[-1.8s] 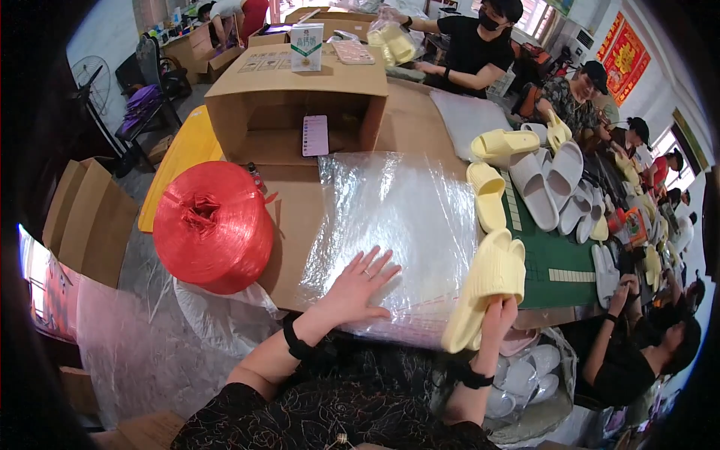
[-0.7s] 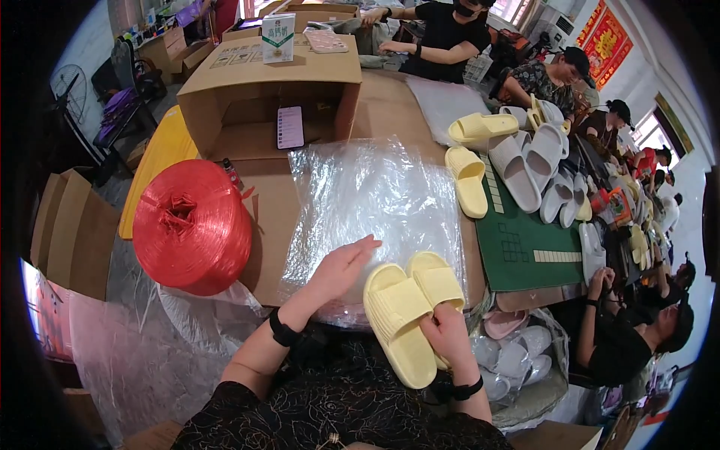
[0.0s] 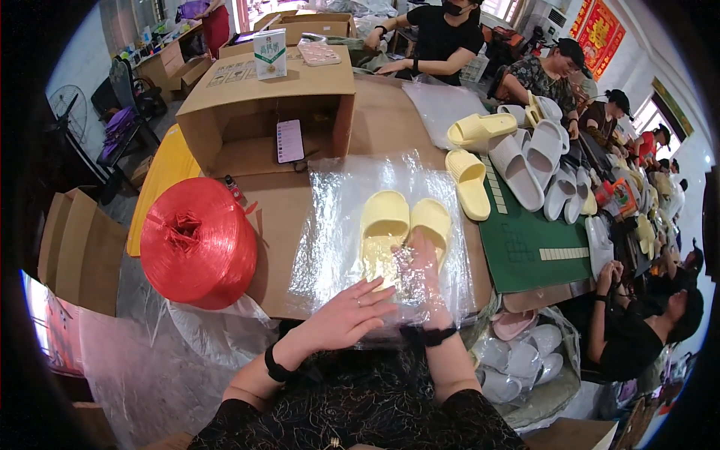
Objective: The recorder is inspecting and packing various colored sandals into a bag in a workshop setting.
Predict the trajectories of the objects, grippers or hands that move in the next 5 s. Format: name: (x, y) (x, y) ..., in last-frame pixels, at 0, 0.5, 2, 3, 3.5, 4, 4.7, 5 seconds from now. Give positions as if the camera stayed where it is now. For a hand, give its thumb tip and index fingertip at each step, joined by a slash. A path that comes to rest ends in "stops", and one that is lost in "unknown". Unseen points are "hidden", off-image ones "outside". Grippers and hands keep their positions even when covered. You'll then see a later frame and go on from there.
pair of yellow sandals: (399, 234) (530, 362) stops
pair of yellow sandals: (472, 159) (472, 159) (472, 159) (518, 157) (358, 247) (345, 266) (389, 249) (409, 253)
clear plastic bag: (385, 241) (387, 245) (527, 358) stops
left hand: (380, 324)/(396, 304) (362, 280)/(359, 251) (361, 286)/(353, 253) (367, 285)/(356, 255) (365, 284)/(361, 259) (353, 289)/(356, 269) (364, 285)/(353, 255) (369, 283)/(358, 254)
right hand: (396, 251)/(413, 238) (427, 267)/(432, 268) (529, 302)/(550, 301) (530, 212)/(526, 202) (398, 277)/(401, 261) (373, 300)/(372, 282) (401, 253)/(410, 256) (411, 252)/(423, 256)

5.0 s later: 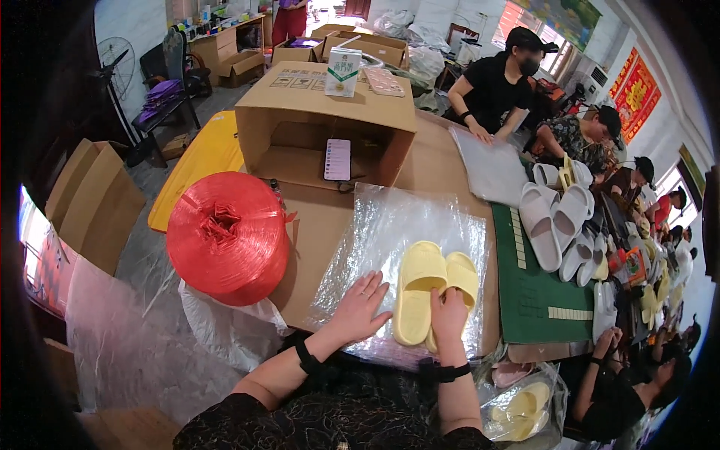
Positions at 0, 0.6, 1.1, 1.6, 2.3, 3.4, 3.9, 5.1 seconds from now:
pair of yellow sandals: (433, 292) (492, 331) (492, 349) (470, 359) (420, 286) (422, 269) (522, 405) (526, 401)
clear plastic bag: (399, 264) (399, 264) (412, 280) (412, 279) (422, 284) (414, 281) (524, 403) (523, 401)
left hand: (390, 314)/(384, 284) (393, 340)/(409, 301) (372, 364)/(406, 323) (410, 308)/(410, 303) (420, 360)/(444, 347) (385, 320)/(387, 280) (380, 315)/(381, 275) (381, 315)/(377, 275)
right hand: (433, 291)/(443, 298) (500, 339)/(500, 335) (498, 356)/(502, 347) (470, 370)/(481, 353) (419, 303)/(427, 302) (423, 269)/(431, 277) (519, 407)/(524, 411) (530, 330)/(546, 329)

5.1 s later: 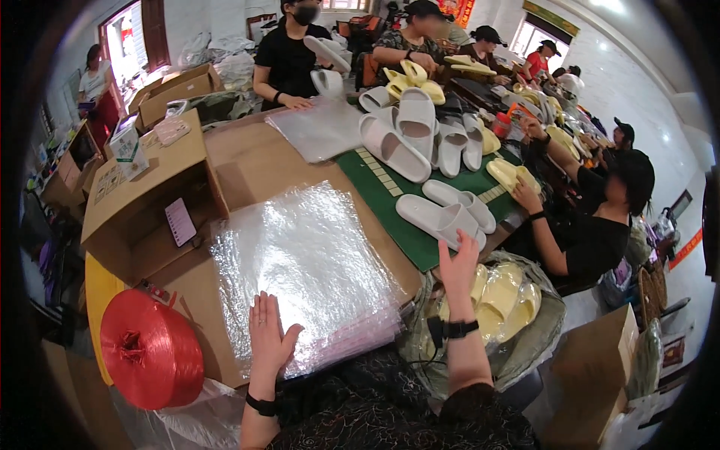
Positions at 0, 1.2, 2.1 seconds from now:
pair of light gray sandals: (446, 215) (294, 268) (350, 275)
large green woven sack: (484, 319) (484, 319) (456, 320)
left hand: (297, 326)/(268, 297) (282, 322)/(264, 299) (433, 391)/(442, 360)
right hand: (443, 244)/(459, 232) (323, 277)/(311, 256) (491, 368)/(495, 359)

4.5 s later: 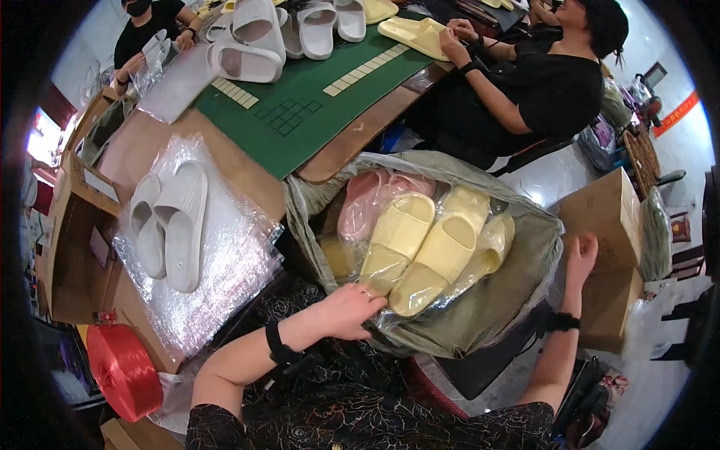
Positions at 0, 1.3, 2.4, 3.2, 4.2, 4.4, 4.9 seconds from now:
large green woven sack: (425, 253) (422, 231) (407, 265) (391, 235) (412, 231) (437, 234) (450, 240)
left hand: (373, 331)/(389, 303) (340, 336)/(368, 324) (345, 316)/(362, 304) (347, 320)/(373, 302) (347, 277)/(365, 246) (377, 320)/(403, 297) (426, 335)/(440, 314)
right hand: (570, 240)/(576, 235) (543, 112)/(533, 109) (436, 181)/(439, 179) (460, 153)/(466, 139) (510, 247)/(499, 245) (587, 225)/(581, 218) (572, 230)/(585, 229)

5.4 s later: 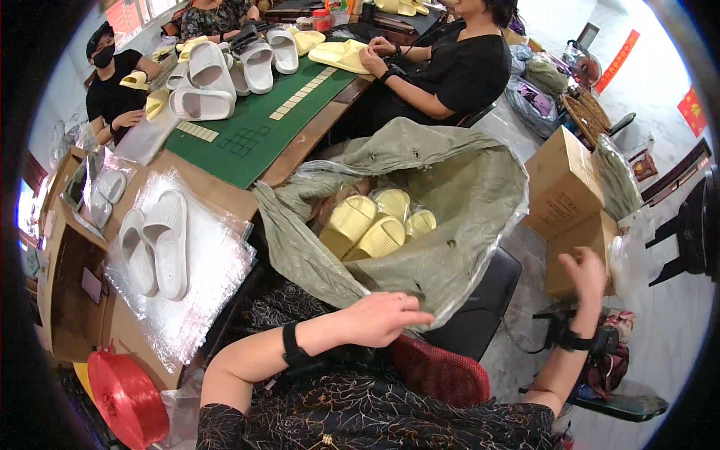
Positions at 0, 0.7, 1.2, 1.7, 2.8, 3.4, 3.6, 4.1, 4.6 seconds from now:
large green woven sack: (399, 223) (376, 232) (373, 220) (382, 220) (374, 225) (378, 223) (385, 226) (377, 223) (359, 216)
left hand: (398, 327)/(432, 318) (402, 325)/(422, 313) (404, 324)/(425, 304) (403, 325)/(420, 305) (406, 323)/(429, 302) (408, 328)/(435, 295) (404, 332)/(435, 307) (367, 336)/(385, 316) (370, 357)/(371, 284)
right hand: (567, 259)/(580, 253) (492, 217)/(503, 209) (495, 165)/(503, 164) (489, 178)/(495, 180) (497, 183)/(503, 182) (482, 180)/(491, 173) (488, 190)/(498, 181) (535, 153)/(549, 142) unknown

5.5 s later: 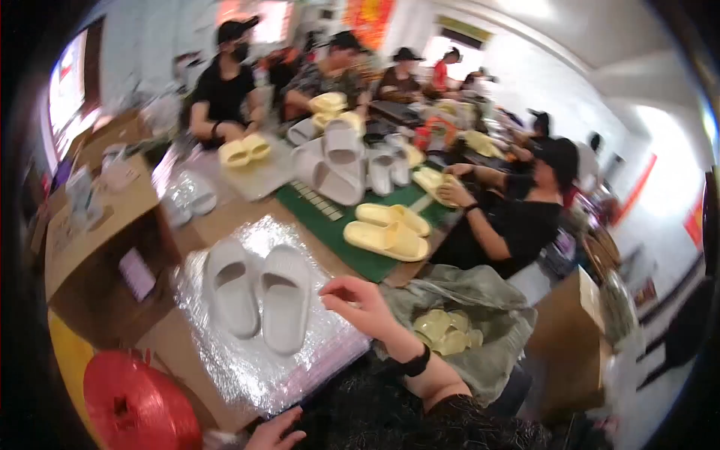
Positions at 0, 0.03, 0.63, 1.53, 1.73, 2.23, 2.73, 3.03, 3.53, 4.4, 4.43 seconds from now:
pair of light gray sandals: (260, 292) (260, 292) (265, 288) (260, 305) (269, 329) (332, 296) (370, 296) (370, 302) (363, 309) (381, 307) (384, 307)
left hand: (303, 428)/(302, 417) (298, 430)/(295, 424) (282, 370)/(251, 347) (276, 371)/(251, 349) (267, 378)/(247, 356) (273, 376)/(244, 351) (295, 353)/(282, 330) (310, 364)/(294, 335) (313, 356)/(287, 319) (307, 367)/(295, 340) (308, 366)/(296, 340)
right hand: (327, 294)/(323, 287) (331, 303)/(327, 295) (268, 313)/(280, 285) (267, 306)/(275, 309) (263, 332)/(269, 324) (334, 296)/(343, 299) (378, 303)/(377, 288) (380, 308)/(378, 295) (374, 318)/(373, 302) (393, 316)/(390, 304) (396, 316)/(392, 303)

